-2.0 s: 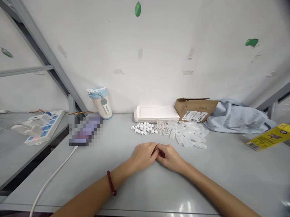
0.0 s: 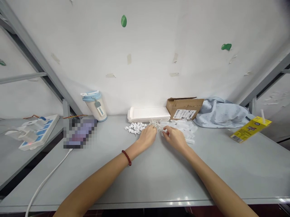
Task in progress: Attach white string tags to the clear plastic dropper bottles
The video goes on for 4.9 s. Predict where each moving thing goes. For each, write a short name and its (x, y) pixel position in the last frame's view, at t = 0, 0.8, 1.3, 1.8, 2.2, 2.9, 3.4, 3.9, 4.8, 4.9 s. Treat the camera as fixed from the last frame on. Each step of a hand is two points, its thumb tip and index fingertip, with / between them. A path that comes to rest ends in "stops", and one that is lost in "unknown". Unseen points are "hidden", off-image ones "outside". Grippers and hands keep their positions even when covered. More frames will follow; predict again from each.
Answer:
white string tag: hidden hidden hidden hidden (152, 122) (149, 116) (152, 119) (154, 117) (152, 118) (152, 118)
left hand: (155, 131)/(155, 133) (145, 134)/(147, 136) (147, 128)/(150, 129) (151, 121)/(154, 122) (152, 122)/(154, 123) (151, 117)/(151, 116) (151, 118)/(152, 117) (153, 116)/(154, 115) (152, 118)/(152, 117) (151, 118)/(151, 117)
right hand: (165, 132)/(163, 130) (162, 134)/(162, 132) (162, 135)/(162, 133) (162, 136)/(163, 135) (162, 136)/(162, 135) (162, 134)/(161, 133) (161, 134)/(161, 132) (162, 132)/(161, 133) (160, 134)/(159, 134) (159, 133)/(159, 134)

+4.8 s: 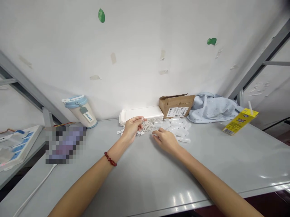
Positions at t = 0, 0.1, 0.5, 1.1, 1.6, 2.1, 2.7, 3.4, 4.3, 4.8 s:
clear plastic dropper bottle: hidden hidden (155, 136) (155, 136) (154, 137) (152, 133) (142, 142) (144, 141) (141, 142) (139, 142)
white string tag: (144, 119) (144, 119) (144, 123) (137, 128) (125, 129) (127, 133) (134, 136) (139, 136) (139, 138) (138, 138)
left hand: (143, 120)/(144, 119) (143, 120)/(143, 119) (146, 123)/(146, 122) (138, 127)/(138, 127) (125, 130)/(125, 129) (129, 135)/(128, 134) (133, 138)/(134, 136) (137, 138)/(139, 133) (138, 139)/(140, 139) (139, 139)/(142, 139)
right hand: (154, 135)/(153, 135) (153, 134)/(153, 135) (150, 127)/(147, 118) (152, 122)/(150, 122) (153, 124)/(145, 121) (153, 135)/(156, 133) (141, 145)/(139, 135) (144, 142)/(140, 135) (144, 141)/(140, 139) (140, 145)/(137, 136)

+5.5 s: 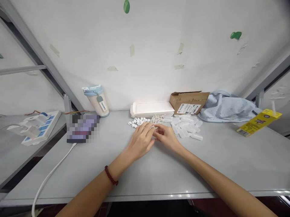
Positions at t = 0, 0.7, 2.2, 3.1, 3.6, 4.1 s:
clear plastic dropper bottle: (141, 136) (130, 142) stops
clear plastic dropper bottle: hidden hidden hidden (173, 129) (169, 127) (161, 128)
left hand: (154, 138)/(158, 129) (131, 146)/(134, 137) (130, 146)/(132, 136) (150, 126)/(150, 124) (152, 116)/(154, 118) (157, 122)/(154, 119)
right hand: (152, 131)/(150, 128) (149, 145)/(146, 145) (169, 125)/(167, 127) (174, 126)/(173, 125) (172, 128)/(172, 128) (160, 129)/(160, 127)

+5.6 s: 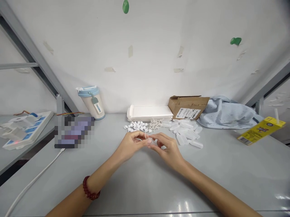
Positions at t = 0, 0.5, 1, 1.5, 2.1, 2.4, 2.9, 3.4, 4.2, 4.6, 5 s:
clear plastic dropper bottle: (151, 142) (148, 140) (149, 141) (134, 145) (133, 147) (133, 147) (133, 147) (133, 147) (131, 146) (130, 145) (131, 147)
white string tag: (146, 136) (146, 134) (141, 136) (137, 137) (135, 137) (135, 137) (135, 137) hidden hidden hidden hidden
left hand: (152, 141)/(150, 140) (146, 139)/(145, 130) (150, 150)/(154, 139) (134, 152)/(138, 140) (121, 158)/(125, 141) (123, 157)/(127, 142) (129, 157)/(131, 139) (134, 157)/(137, 137) (132, 155)/(135, 139) (130, 154)/(134, 139) (124, 157)/(132, 138)
right hand: (150, 145)/(147, 138) (148, 144)/(146, 137) (148, 141)/(146, 139) (141, 156)/(137, 142) (140, 159)/(135, 147) (139, 160)/(135, 148) (138, 164)/(134, 149) (138, 164)/(133, 150) (137, 168)/(132, 148) (136, 170)/(131, 148) (137, 166)/(133, 147)

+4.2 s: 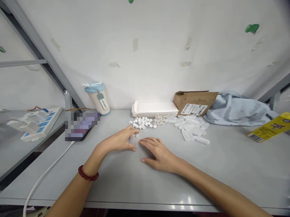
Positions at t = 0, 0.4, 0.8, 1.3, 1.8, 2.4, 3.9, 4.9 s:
clear plastic dropper bottle: (132, 140) (131, 140) (130, 141) (131, 139) (129, 140) (124, 138) (129, 125) (133, 138)
left hand: (138, 149)/(140, 134) (135, 148)/(139, 134) (130, 151)/(137, 133) (131, 147)/(135, 135) (130, 144)/(128, 136) (121, 146)/(117, 145) (129, 131)/(130, 124) (135, 143)/(134, 135)
right hand: (142, 161)/(137, 143) (142, 163)/(136, 142) (143, 159)/(139, 142) (143, 158)/(139, 142) (135, 135)/(131, 134) (130, 135)/(126, 137) (133, 122)/(132, 125) (140, 138)/(145, 137)

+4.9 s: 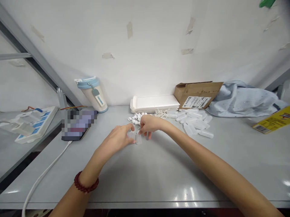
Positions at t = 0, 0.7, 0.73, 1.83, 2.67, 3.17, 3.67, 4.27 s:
clear plastic dropper bottle: (133, 135) (131, 138) (131, 138) (131, 141) stops
left hand: (135, 140)/(134, 132) (134, 135)/(133, 132) (134, 135)/(132, 132) (134, 122)/(139, 122) (149, 124)/(152, 123) (153, 119)/(153, 123) (157, 116)/(160, 116) (154, 113)/(153, 117)
right hand: (141, 135)/(145, 134) (137, 134)/(141, 139) (137, 135)/(141, 139) (148, 125)/(142, 124) (182, 113)/(177, 113) unknown

